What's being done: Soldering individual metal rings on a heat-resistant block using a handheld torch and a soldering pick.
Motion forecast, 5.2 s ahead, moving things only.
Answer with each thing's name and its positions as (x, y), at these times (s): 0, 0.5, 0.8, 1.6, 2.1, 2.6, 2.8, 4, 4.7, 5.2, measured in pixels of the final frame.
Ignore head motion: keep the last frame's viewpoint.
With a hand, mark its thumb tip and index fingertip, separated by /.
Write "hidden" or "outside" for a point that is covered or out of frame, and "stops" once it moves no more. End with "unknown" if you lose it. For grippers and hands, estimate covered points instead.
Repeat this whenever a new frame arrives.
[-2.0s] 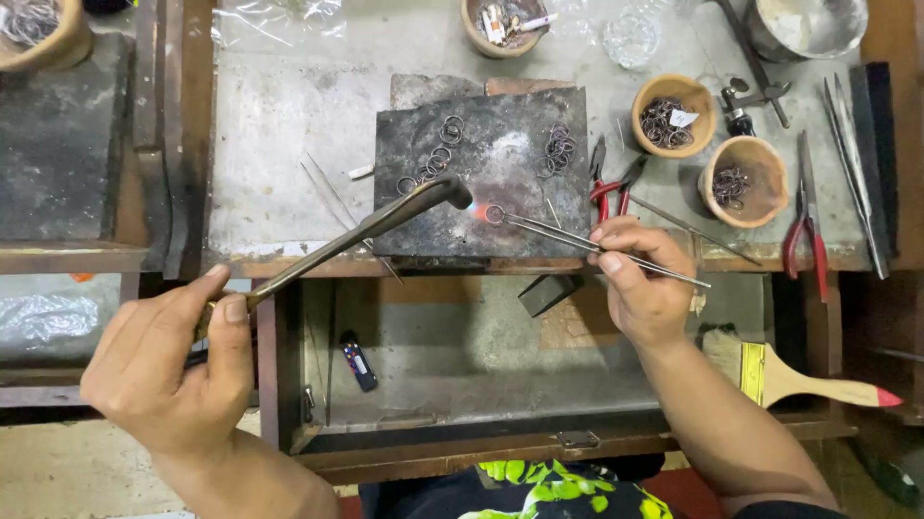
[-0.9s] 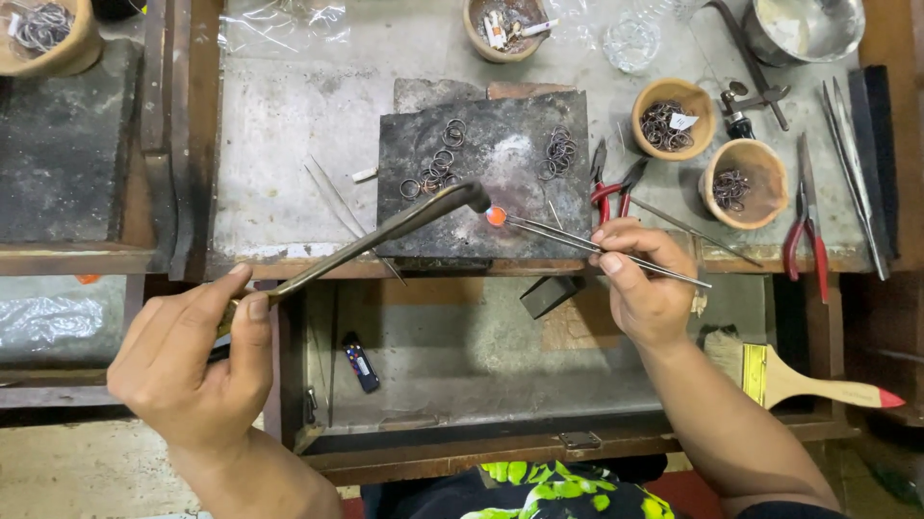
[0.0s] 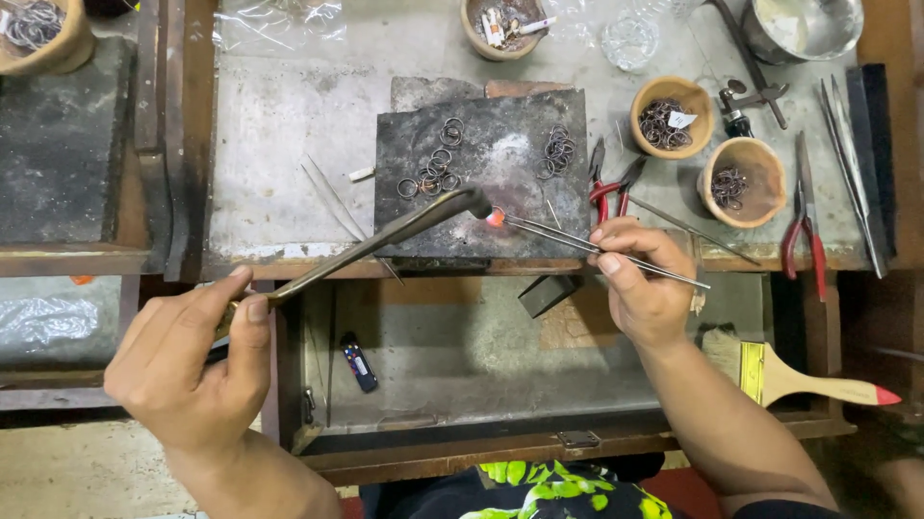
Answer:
brass gas torch: (358, 251) (342, 242) (351, 245) (365, 233) (347, 227) (348, 234) (306, 204) (347, 226) (316, 211) (326, 220)
long steel tweezers: (605, 252) (605, 252) (604, 252) (604, 252) (605, 251) (630, 260) (632, 256) (633, 250) (653, 285) (658, 281)
left hand: (252, 293)/(245, 275) (222, 295)/(220, 277) (242, 291)/(237, 276) (265, 283)/(260, 263) (244, 278)/(240, 267) (242, 282)/(240, 268) (196, 279)/(196, 265) (238, 286)/(236, 269) (209, 280)/(212, 264) (219, 281)/(221, 264)
right hand: (603, 259)/(605, 247) (605, 258)/(604, 248) (603, 258)/(604, 249) (603, 259)/(603, 249) (604, 258)/(605, 248) (624, 263)/(623, 251) (633, 257)/(632, 246) (609, 246)/(615, 236) (638, 278)/(643, 267) (645, 273)/(640, 265)

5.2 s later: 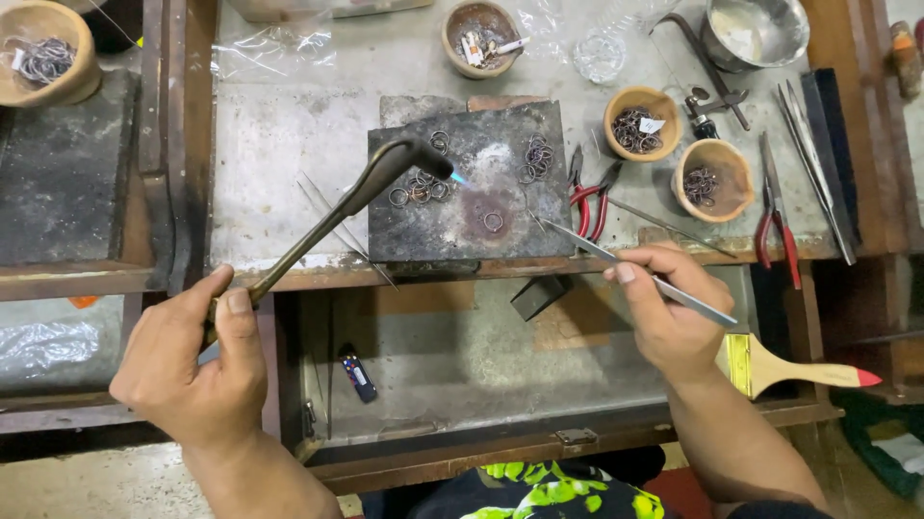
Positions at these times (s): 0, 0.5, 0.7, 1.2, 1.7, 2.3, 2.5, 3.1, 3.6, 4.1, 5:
brass gas torch: (323, 228) (320, 224) (323, 225) (322, 224) (322, 222) (365, 252) (359, 245) (369, 255) (376, 256) (362, 248) (377, 256)
long steel tweezers: (637, 271) (617, 261) (617, 255) (609, 284) (603, 288) (615, 260) (611, 263) (608, 267) (609, 262) stops
short thin solder wire: (539, 222) (511, 230) (510, 229) (509, 229) (510, 226) (515, 248) (510, 251) (504, 256) (508, 249) stops
left hand: (224, 287)/(225, 272) (224, 288)/(223, 271) (225, 285)/(226, 271) (224, 285)/(223, 271) (225, 283)/(223, 269) (266, 291)/(264, 277) (261, 288)/(259, 277) (273, 292)/(269, 275) (281, 292)/(278, 275) (267, 291)/(261, 273) (284, 285)/(280, 272)
right hand: (624, 264)/(620, 257) (610, 261)/(603, 249) (616, 252)/(609, 242) (595, 285)/(597, 269) (585, 288)/(592, 270) (619, 258)/(609, 250) (611, 267)/(603, 255) (606, 268)/(599, 259) (611, 265)/(603, 253) stops

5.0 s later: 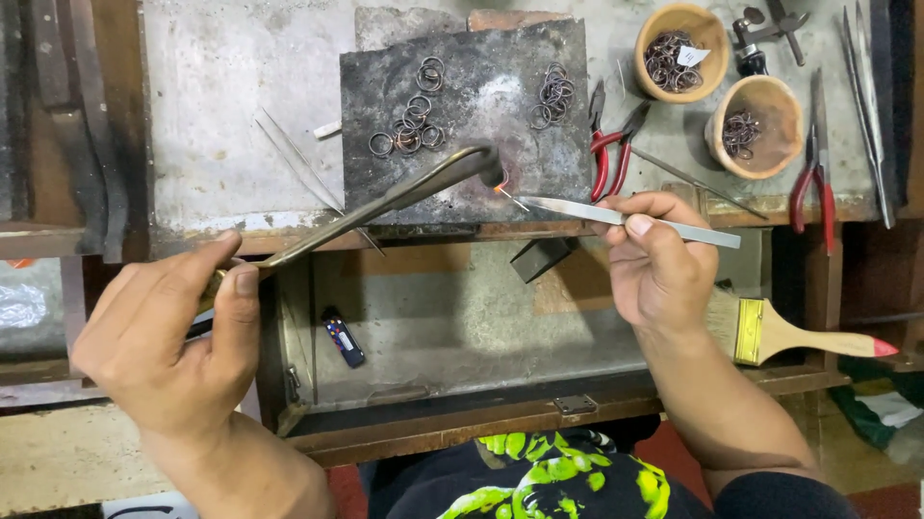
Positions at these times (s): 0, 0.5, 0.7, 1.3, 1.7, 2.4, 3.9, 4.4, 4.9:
long steel tweezers: (630, 221) (629, 219) (629, 219) (634, 220) (653, 227) (646, 238) (638, 242) stops
short thin solder wire: (514, 199) (514, 198) (514, 198) (521, 196) (540, 178) (538, 152) stops
right hand: (635, 221)/(625, 210) (633, 222)/(622, 209) (633, 222)/(621, 208) (638, 224)/(629, 211) (652, 225)/(648, 213) (643, 241)/(640, 228) (638, 251)/(640, 236) stops

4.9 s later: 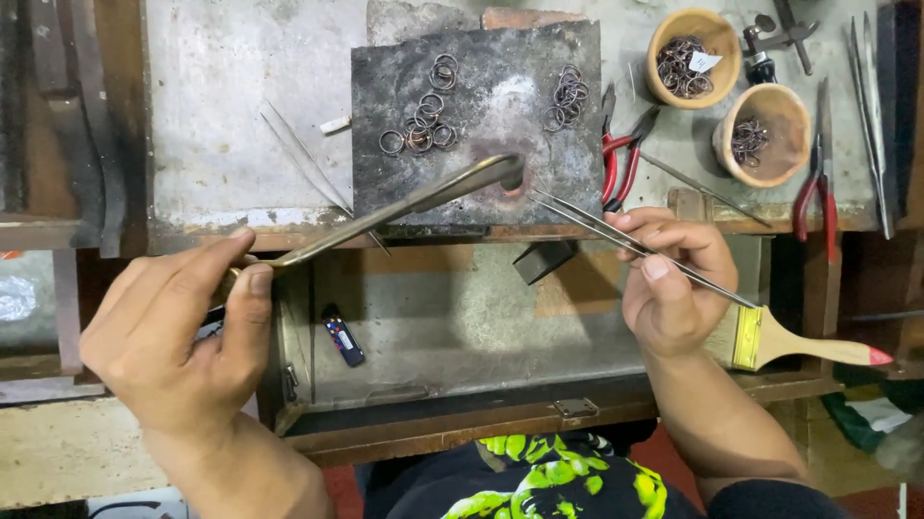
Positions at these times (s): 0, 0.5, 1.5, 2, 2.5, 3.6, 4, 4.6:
brass gas torch: (371, 221) (356, 212) (269, 165) (278, 165) (277, 162) (219, 137) (221, 136) (227, 140)
long steel tweezers: (645, 248) (646, 244) (654, 207) (668, 226) (720, 168) (577, 102) (638, 126) (640, 167)
small metal ring: (511, 183) (511, 183) (515, 185) (536, 207) (586, 96) hidden hidden hidden
small metal ring: (443, 76) (443, 76) (443, 76) (443, 76) (443, 76) (443, 76) (461, 137) (473, 139)
left hand: (254, 261)/(245, 237) (235, 254)/(230, 237) (158, 252)/(153, 227) (163, 251)/(163, 230) (162, 252)/(160, 231) (112, 256)/(116, 230) (112, 257)/(119, 231) (123, 253)/(125, 228)
right hand: (651, 260)/(650, 243) (647, 253)/(648, 239) (661, 203)/(648, 195) (691, 225)/(671, 216) (714, 152)/(703, 146) (555, 96)/(560, 77) (628, 113)/(616, 104) (626, 162)/(620, 142)

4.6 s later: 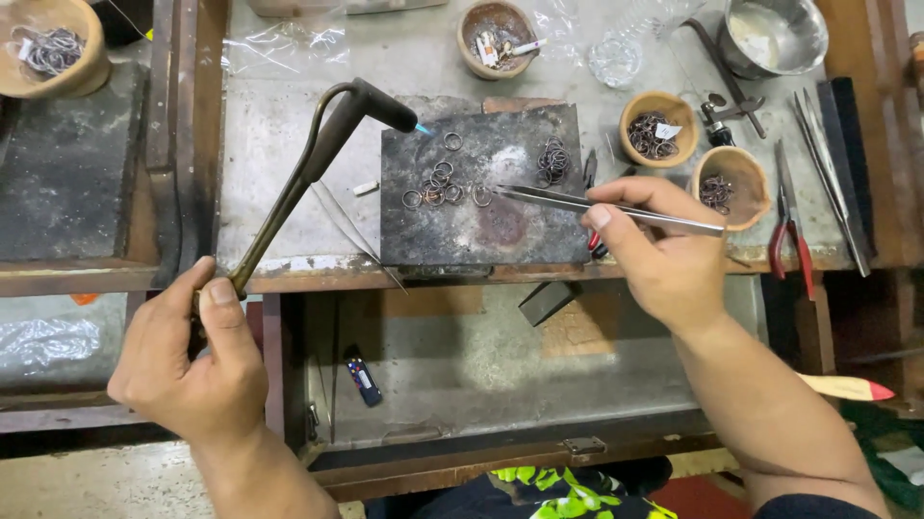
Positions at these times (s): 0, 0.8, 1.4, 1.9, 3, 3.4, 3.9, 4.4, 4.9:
brass gas torch: (289, 198) (325, 226) (368, 237) (370, 236) (372, 250) (373, 243) (382, 245) (387, 248) (392, 253)
long steel tweezers: (611, 211) (613, 268) (636, 270) (586, 302) (622, 272) (640, 286) (617, 268) (615, 298) (594, 312)
small metal ring: (481, 195) (481, 195) (481, 195) (511, 224) stops
left hand: (208, 281)/(208, 264) (238, 280)/(237, 268) (277, 278)/(274, 271) (281, 280)/(277, 271) (279, 289)/(278, 275) (278, 286)/(276, 272) (294, 282)/(289, 275) (293, 288)/(289, 275) (302, 287)/(297, 275)
right hand: (599, 207)/(593, 192) (596, 277)/(596, 261) (628, 276)/(626, 256) (580, 314)/(580, 304) (597, 275)/(589, 264) (640, 290)/(622, 275) (614, 271)/(605, 259) (602, 305)/(609, 295) (582, 320)/(588, 311)

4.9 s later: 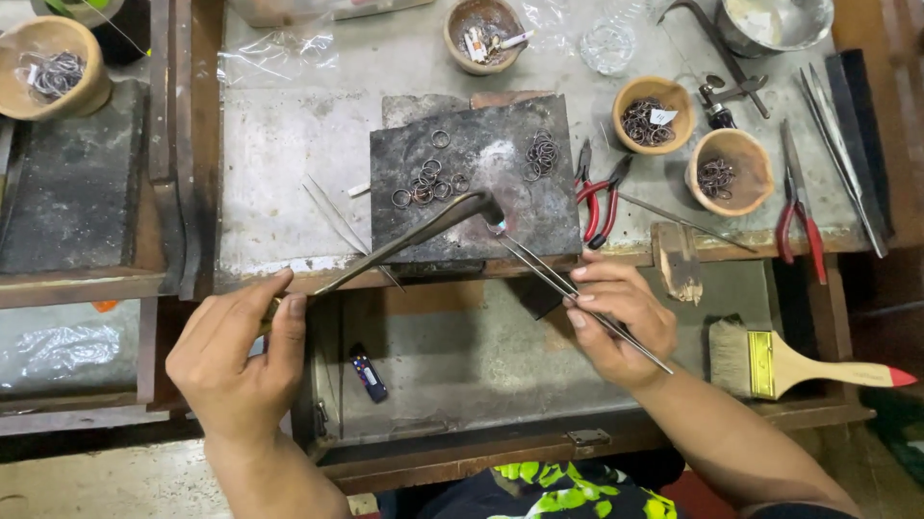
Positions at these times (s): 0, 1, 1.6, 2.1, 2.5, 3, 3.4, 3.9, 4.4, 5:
brass gas torch: (381, 254) (366, 249) (364, 253) (364, 255) (358, 245) (369, 252) (363, 248) (368, 254) (363, 246) (360, 249)
left hand: (293, 290)/(289, 278) (277, 288)/(272, 281) (273, 292)/(269, 282) (271, 294)/(267, 282) (266, 291)/(262, 280) (277, 291)/(275, 281) (271, 292)/(267, 277) (275, 294)/(273, 282) (272, 290)/(268, 278) (266, 294)/(263, 282)

